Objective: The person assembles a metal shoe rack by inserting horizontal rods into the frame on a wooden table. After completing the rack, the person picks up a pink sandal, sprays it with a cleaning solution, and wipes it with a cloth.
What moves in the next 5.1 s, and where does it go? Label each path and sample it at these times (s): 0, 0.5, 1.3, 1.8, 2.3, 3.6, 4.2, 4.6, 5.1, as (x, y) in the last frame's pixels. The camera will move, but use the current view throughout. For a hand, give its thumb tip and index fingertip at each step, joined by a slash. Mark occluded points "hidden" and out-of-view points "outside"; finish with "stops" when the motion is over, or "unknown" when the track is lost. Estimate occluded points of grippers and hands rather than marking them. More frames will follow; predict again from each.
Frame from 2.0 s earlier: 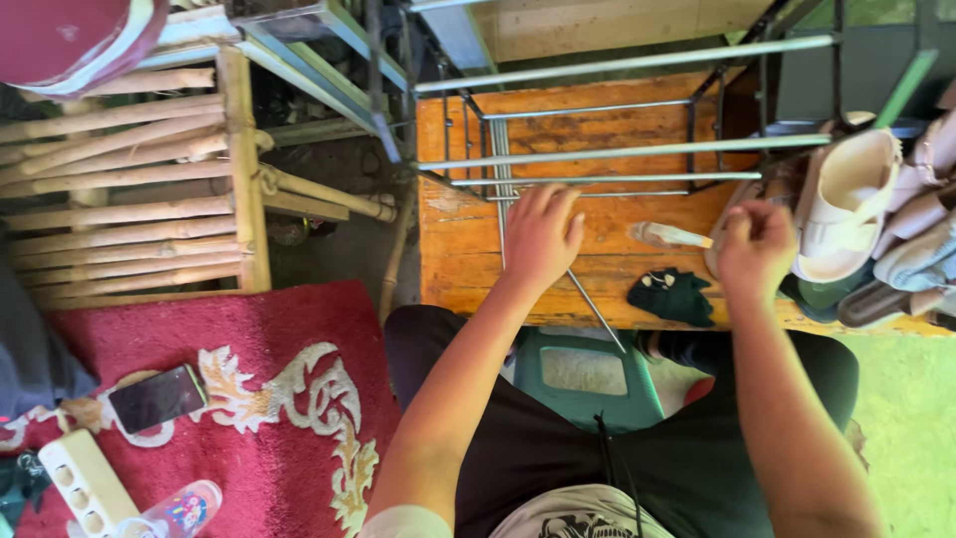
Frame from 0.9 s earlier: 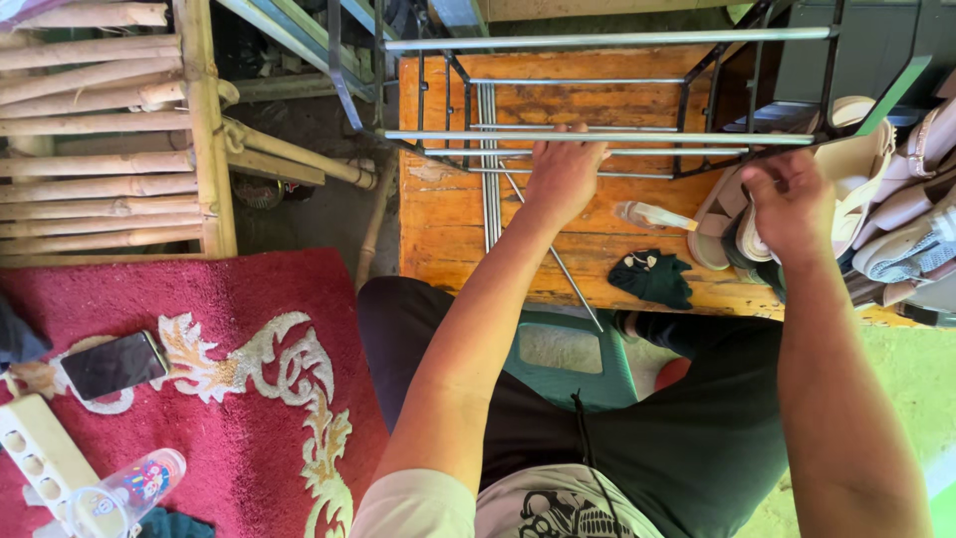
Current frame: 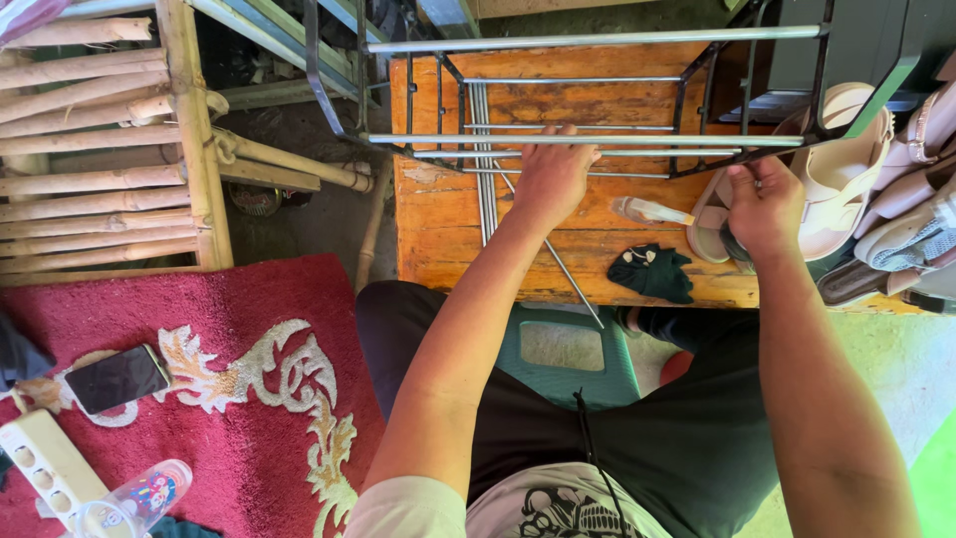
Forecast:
black shoe rack with silver rods: (583, 87) (583, 84) (585, 86) (583, 86) (599, 126) (607, 86) (574, 71) stops
left hand: (589, 157)/(595, 151) (591, 160)/(589, 158) (596, 160)/(594, 158) (600, 155)/(596, 153) (368, 159)/(286, 113) (405, 128)/(350, 85) (435, 208)/(415, 190) (466, 244)/(453, 229) (452, 242)/(441, 227)
right hand: (733, 165)/(737, 158) (736, 166)/(739, 159) (735, 163)/(736, 154) (733, 170)/(741, 186) (945, 114)/(955, 87) (899, 109)/(952, 74) (613, 262)/(618, 262) (567, 292)/(577, 271) (579, 287)/(582, 284)

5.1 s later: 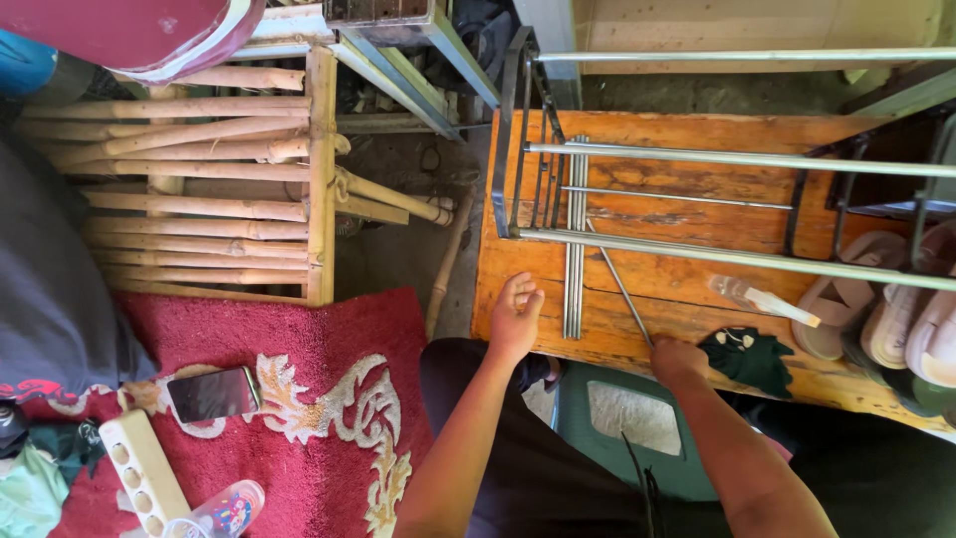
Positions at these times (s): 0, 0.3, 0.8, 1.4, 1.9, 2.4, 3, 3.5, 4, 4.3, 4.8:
black shoe rack with silver rods: (717, 161) (717, 161) (717, 161) (717, 161) (717, 161) (737, 156) (716, 169) (710, 164) (713, 179) (751, 173) (775, 191)
silver metal rod: (621, 288) (631, 320) (674, 395) (703, 334) (763, 265) (744, 203) (744, 127) (730, 126) (738, 122) (744, 110) (744, 110)
left hand: (540, 291)/(528, 273) (546, 284)/(535, 268) (624, 323)/(608, 298) (518, 289)/(521, 282) (532, 274)/(546, 266) (506, 157)/(493, 130) (535, 123)/(532, 83) (535, 115)/(530, 79) (543, 131)/(536, 98) (488, 198)/(487, 185) (554, 280)/(536, 242)
right hand: (658, 347)/(660, 344) (641, 359)/(653, 356) (679, 416)/(678, 402) (802, 393)/(782, 374) (704, 284)/(687, 267) (685, 186)/(686, 178) (684, 124)/(680, 119) (685, 120)/(670, 113) (671, 122)/(662, 117) (717, 199)/(733, 160) outside

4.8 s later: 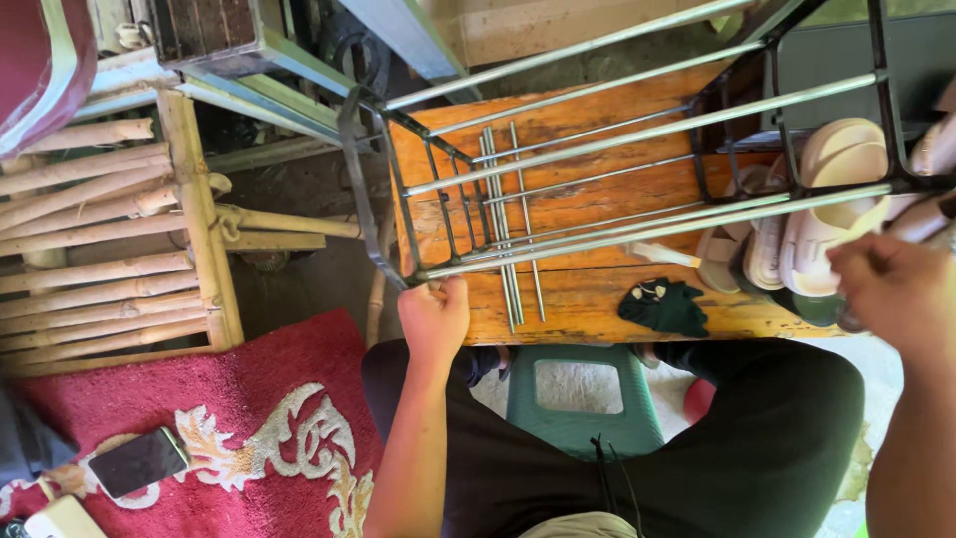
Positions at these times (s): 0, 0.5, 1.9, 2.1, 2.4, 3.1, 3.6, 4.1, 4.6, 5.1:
black shoe rack with silver rods: (605, 161) (618, 137) (575, 173) (577, 171) (579, 166) (588, 142) (609, 156) (595, 160) stops
silver metal rod: (597, 90) (597, 90) hidden hidden hidden (580, 107) stops
left hand: (454, 276)/(430, 244) (438, 239)/(427, 254) unknown
right hand: (840, 254)/(831, 259) (808, 103)/(828, 66) (778, 102)/(769, 112) (775, 94)/(764, 106) (763, 74)/(751, 94) (808, 80)/(814, 67) (928, 118)/(938, 91) outside (680, 345)/(688, 326) (671, 350)/(679, 332)

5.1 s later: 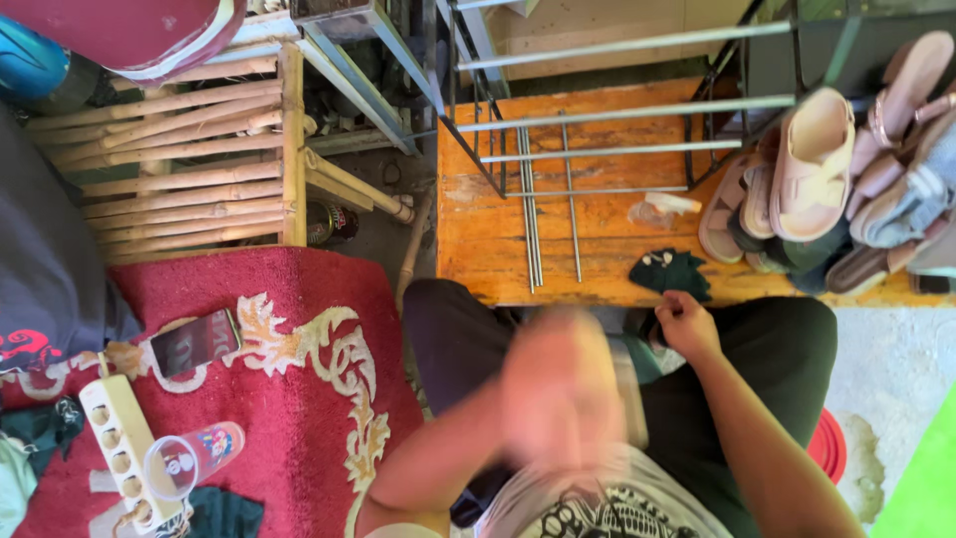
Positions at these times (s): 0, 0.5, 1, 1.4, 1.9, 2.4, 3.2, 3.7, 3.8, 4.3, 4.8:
black shoe rack with silver rods: (612, 90) (612, 90) (612, 90) (612, 90) (612, 90) (612, 90) (612, 90) (612, 90) (612, 90) (612, 90) (593, 92)
silver metal rod: (572, 197) (572, 197) (566, 213) (573, 230) (582, 259) (610, 284) (691, 278) (687, 219) (668, 207) (581, 141) (593, 130)
silver metal rod: hidden hidden (527, 217) (517, 198) (510, 163) stops
left hand: (542, 260)/(535, 252) (553, 280)/(540, 272) (557, 291)/(540, 277) (554, 280)/(540, 271) (575, 271)/(561, 258) (631, 238)/(639, 229) (585, 213)/(570, 184) (555, 206)/(542, 160) (552, 204)/(537, 160) (458, 200)/(458, 197) (459, 143)/(456, 140)
right hand: (659, 306)/(667, 294) (588, 300)/(599, 288) (570, 284)/(580, 277) (580, 301)/(593, 300) (600, 330)/(607, 332) (632, 322)/(634, 321) (777, 336)/(786, 336) (787, 282)/(785, 265) (752, 256)/(750, 241) (642, 160)/(636, 153) (650, 139)/(640, 128)

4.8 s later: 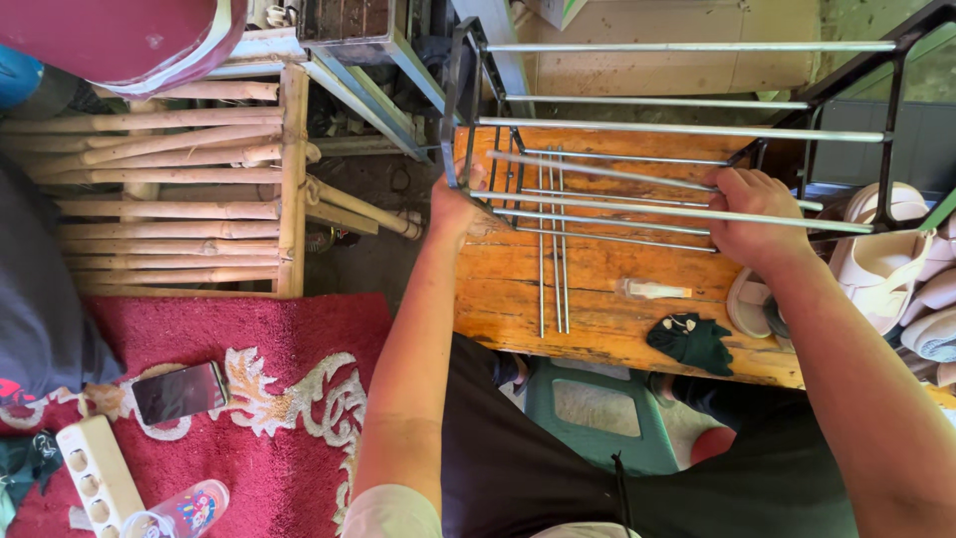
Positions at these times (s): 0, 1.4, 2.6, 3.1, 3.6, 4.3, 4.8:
black shoe rack with silver rods: (660, 142) (652, 142) (655, 149) (669, 150) (653, 140) (645, 165) (637, 168)
silver metal rod: (650, 179) (657, 177) (659, 173) (651, 169) (650, 147) (651, 157) (649, 146)
left hand: (482, 166)/(479, 159) (486, 175)/(489, 153) (495, 177)/(490, 156) (436, 188)/(442, 176) (651, 204)/(653, 183) (690, 174)/(704, 161) (674, 172)/(693, 160)
right hand: (719, 195)/(708, 180) (707, 192)/(706, 186) (712, 181)/(703, 177) (723, 175)/(728, 158) (740, 206)/(757, 186) (842, 225)/(833, 233) (792, 196)/(790, 186)

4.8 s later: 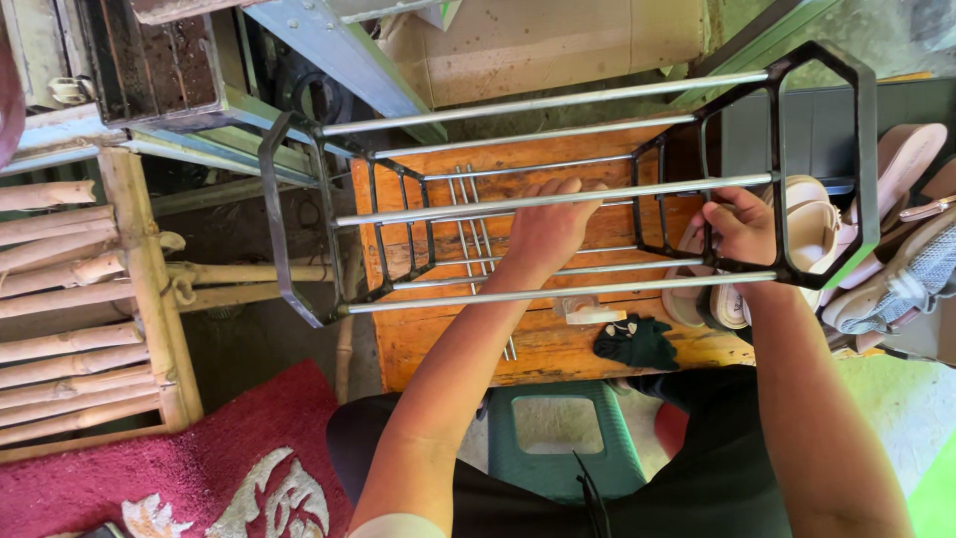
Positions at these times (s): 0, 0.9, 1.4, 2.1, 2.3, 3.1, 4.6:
black shoe rack with silver rods: (545, 202) (538, 192) (544, 171) (552, 188) (546, 183) (540, 200) (539, 199)
left hand: (583, 207)/(601, 191) (583, 210)/(600, 196) (487, 309)/(486, 303) (362, 231)/(351, 207) (362, 227)/(355, 201) (436, 308)/(419, 294) (492, 333)/(476, 325)
right hand: (709, 206)/(705, 194) (698, 205)/(690, 185) (720, 249)/(713, 223) (727, 208)/(723, 201) (725, 211)/(724, 196) (597, 340)/(589, 313) (512, 351)/(514, 338)

